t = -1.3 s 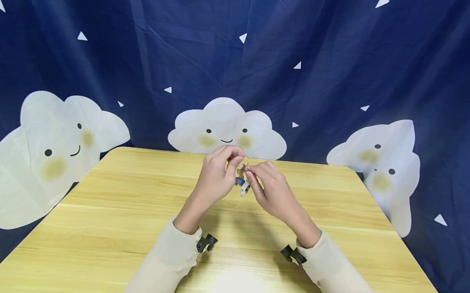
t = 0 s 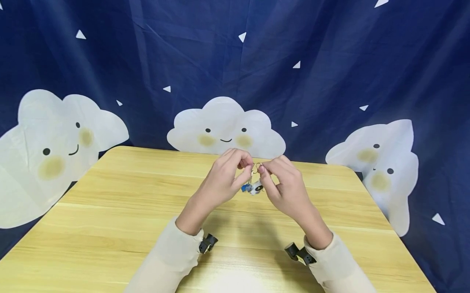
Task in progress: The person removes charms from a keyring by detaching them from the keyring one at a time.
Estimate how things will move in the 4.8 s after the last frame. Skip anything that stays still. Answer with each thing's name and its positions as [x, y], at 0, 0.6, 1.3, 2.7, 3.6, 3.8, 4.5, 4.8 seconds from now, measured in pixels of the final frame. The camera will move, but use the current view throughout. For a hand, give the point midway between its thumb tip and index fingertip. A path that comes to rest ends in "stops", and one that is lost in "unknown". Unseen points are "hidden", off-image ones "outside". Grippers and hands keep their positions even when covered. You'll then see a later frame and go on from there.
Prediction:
white astronaut charm: [256, 187] [259, 191] [268, 193] [268, 191] stops
keyring with key and blue charm: [249, 178] [251, 181] [255, 184] [259, 181] stops
left hand: [249, 165] [248, 169] [256, 170] [258, 168] [260, 172] stops
right hand: [260, 172] [262, 174] [268, 174] stops

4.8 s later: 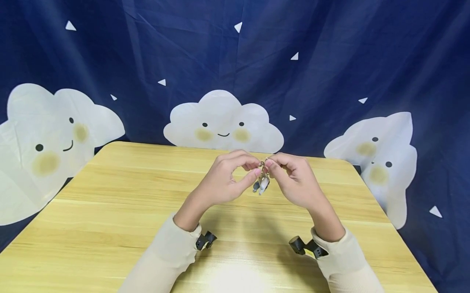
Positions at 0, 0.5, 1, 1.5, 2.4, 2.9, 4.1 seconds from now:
left hand: [259, 170] [254, 165] [253, 161] [253, 159] [252, 160] stops

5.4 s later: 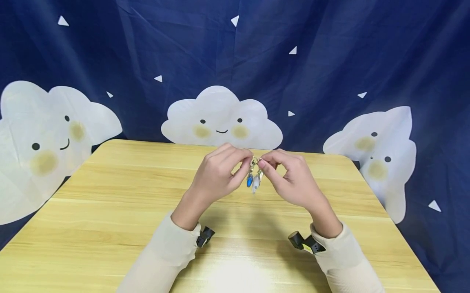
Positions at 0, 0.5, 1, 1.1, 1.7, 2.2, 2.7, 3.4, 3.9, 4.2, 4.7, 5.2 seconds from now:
right hand: [259, 167] [262, 168] [263, 163] [263, 163] [261, 158] [263, 161] [263, 158] stops

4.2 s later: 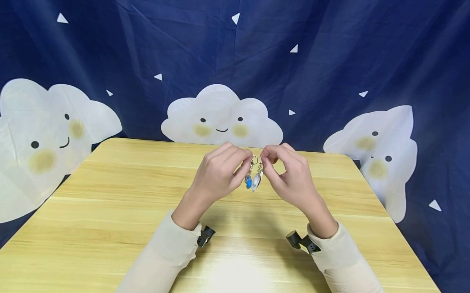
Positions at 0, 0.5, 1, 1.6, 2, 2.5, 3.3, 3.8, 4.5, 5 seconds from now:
white astronaut charm: [256, 181] [257, 181] [256, 181] [252, 182] [249, 186] [242, 191] [246, 185] stops
keyring with key and blue charm: [250, 173] [249, 172] [249, 171] [245, 170] [244, 170] [242, 169] stops
left hand: [249, 158] [248, 157] [246, 156] [243, 154] [241, 153] [240, 153] [238, 152] stops
right hand: [264, 158] [265, 157] [265, 156] [257, 161] [253, 169] [249, 171] [250, 164] [249, 166] [256, 156] [253, 158]

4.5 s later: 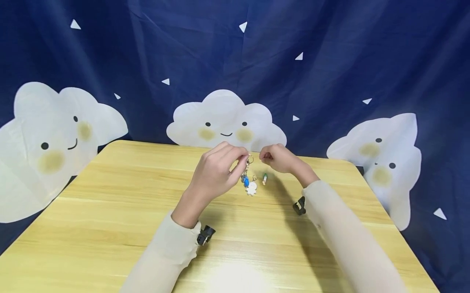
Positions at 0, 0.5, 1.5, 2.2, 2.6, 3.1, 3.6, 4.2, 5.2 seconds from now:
keyring with key and blue charm: [246, 172] [245, 171] [244, 172] [247, 168] [251, 169] [255, 170] [256, 171] [259, 171] [260, 175]
right hand: [261, 161] [258, 162] [241, 170] [248, 170] [252, 166] [257, 165] [260, 165] [264, 168] [269, 170]

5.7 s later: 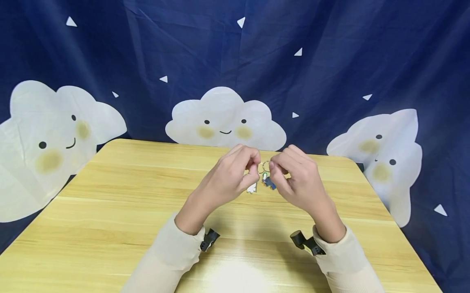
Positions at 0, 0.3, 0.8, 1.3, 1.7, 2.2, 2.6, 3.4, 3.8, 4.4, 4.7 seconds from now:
left hand: [253, 164] [257, 162] [257, 162] [258, 163] [258, 161] [262, 168] [262, 169] [257, 161] [253, 158] stops

